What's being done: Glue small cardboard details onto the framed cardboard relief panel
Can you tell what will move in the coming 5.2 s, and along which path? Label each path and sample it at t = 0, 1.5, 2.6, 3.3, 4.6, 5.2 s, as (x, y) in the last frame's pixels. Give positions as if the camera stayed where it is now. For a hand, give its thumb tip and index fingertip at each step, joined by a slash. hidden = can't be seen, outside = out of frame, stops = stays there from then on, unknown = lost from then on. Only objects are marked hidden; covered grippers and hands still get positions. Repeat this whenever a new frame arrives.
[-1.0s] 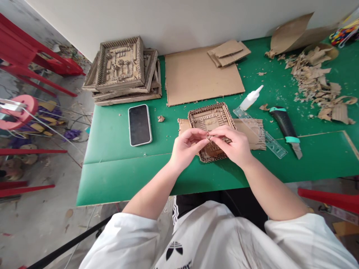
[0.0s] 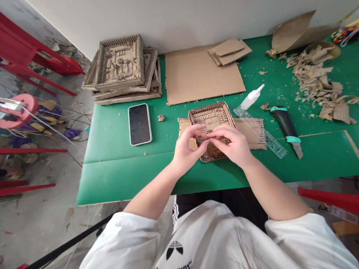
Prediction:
left hand: (206, 141)/(205, 126) (203, 137)/(201, 123) (206, 138)/(197, 121) (210, 140)/(208, 135) (211, 142)/(207, 140) (211, 143)/(208, 142)
right hand: (211, 139)/(206, 138) (216, 129)/(215, 128) (212, 135)/(210, 133) (213, 137)/(211, 137) (210, 142)/(210, 141) (210, 141)/(211, 142)

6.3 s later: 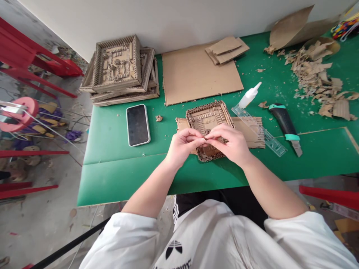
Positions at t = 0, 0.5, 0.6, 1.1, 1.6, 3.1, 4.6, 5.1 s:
left hand: (206, 140)/(200, 138) (207, 140)/(199, 135) (206, 139)/(198, 136) (208, 142)/(200, 134) (206, 138)/(200, 135) (207, 140)/(203, 133) (207, 140)/(202, 131) (206, 140)/(201, 129)

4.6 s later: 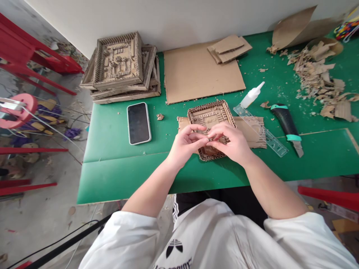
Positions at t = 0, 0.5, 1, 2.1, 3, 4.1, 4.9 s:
right hand: (208, 143)/(208, 139) (207, 143)/(206, 138) (208, 142)/(203, 134) (205, 149)/(202, 128) (209, 139)/(201, 127) (206, 145)/(205, 139) (207, 144)/(205, 139)

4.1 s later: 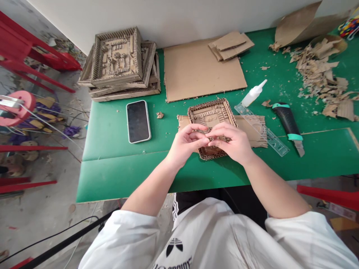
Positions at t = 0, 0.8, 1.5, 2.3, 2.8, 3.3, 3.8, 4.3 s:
left hand: (210, 141)/(205, 129) (209, 140)/(205, 128) (207, 137)/(203, 131) (210, 139)/(205, 135) (210, 139)/(205, 137) (209, 139)/(200, 134) (209, 140)/(206, 136) (206, 137)/(202, 137)
right hand: (207, 144)/(205, 138) (207, 143)/(206, 138) (210, 139)/(206, 131) (208, 144)/(215, 139) (208, 145)/(210, 139) (209, 141)/(207, 136) (208, 142)/(209, 137) (209, 140)/(209, 139)

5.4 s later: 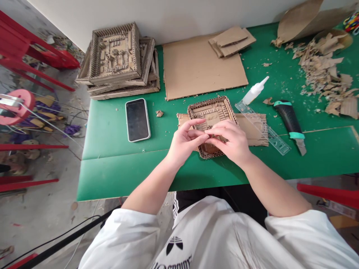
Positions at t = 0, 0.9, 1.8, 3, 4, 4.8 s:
thin rolled cardboard strip: (213, 136) (220, 131) (223, 128) hidden (215, 128) (221, 125)
left hand: (209, 136)/(205, 122) (199, 128)/(194, 114) (201, 129)/(198, 117) (202, 128)/(199, 120) (212, 127)/(203, 126) (221, 126)/(214, 123)
right hand: (206, 139)/(204, 134) (217, 134)/(217, 132) (225, 128)/(220, 125) (222, 129)/(219, 130) (209, 131)/(209, 127) (225, 127)/(220, 122)

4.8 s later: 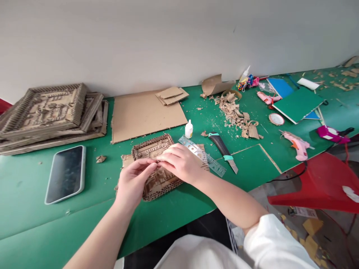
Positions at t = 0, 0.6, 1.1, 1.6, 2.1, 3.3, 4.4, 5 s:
thin rolled cardboard strip: (158, 162) (161, 162) (159, 165) (159, 166) hidden hidden (176, 170) (175, 170)
small torn cardboard scrap: hidden hidden (240, 116) (246, 114) (243, 117) (194, 150) (215, 130) (214, 125)
left hand: (157, 163)/(154, 161) (160, 165)/(157, 162) (159, 165)/(158, 163) (160, 167)/(159, 165) (176, 164)/(174, 159) (192, 156)/(193, 147) (186, 162)/(187, 157) (187, 161)/(188, 157)
right hand: (160, 164)/(157, 159) (160, 162)/(156, 161) (241, 117)/(240, 114) (249, 106)/(249, 108) (240, 116)/(243, 110) (195, 149)/(193, 146) (208, 130)/(205, 129) (198, 144)/(196, 145)

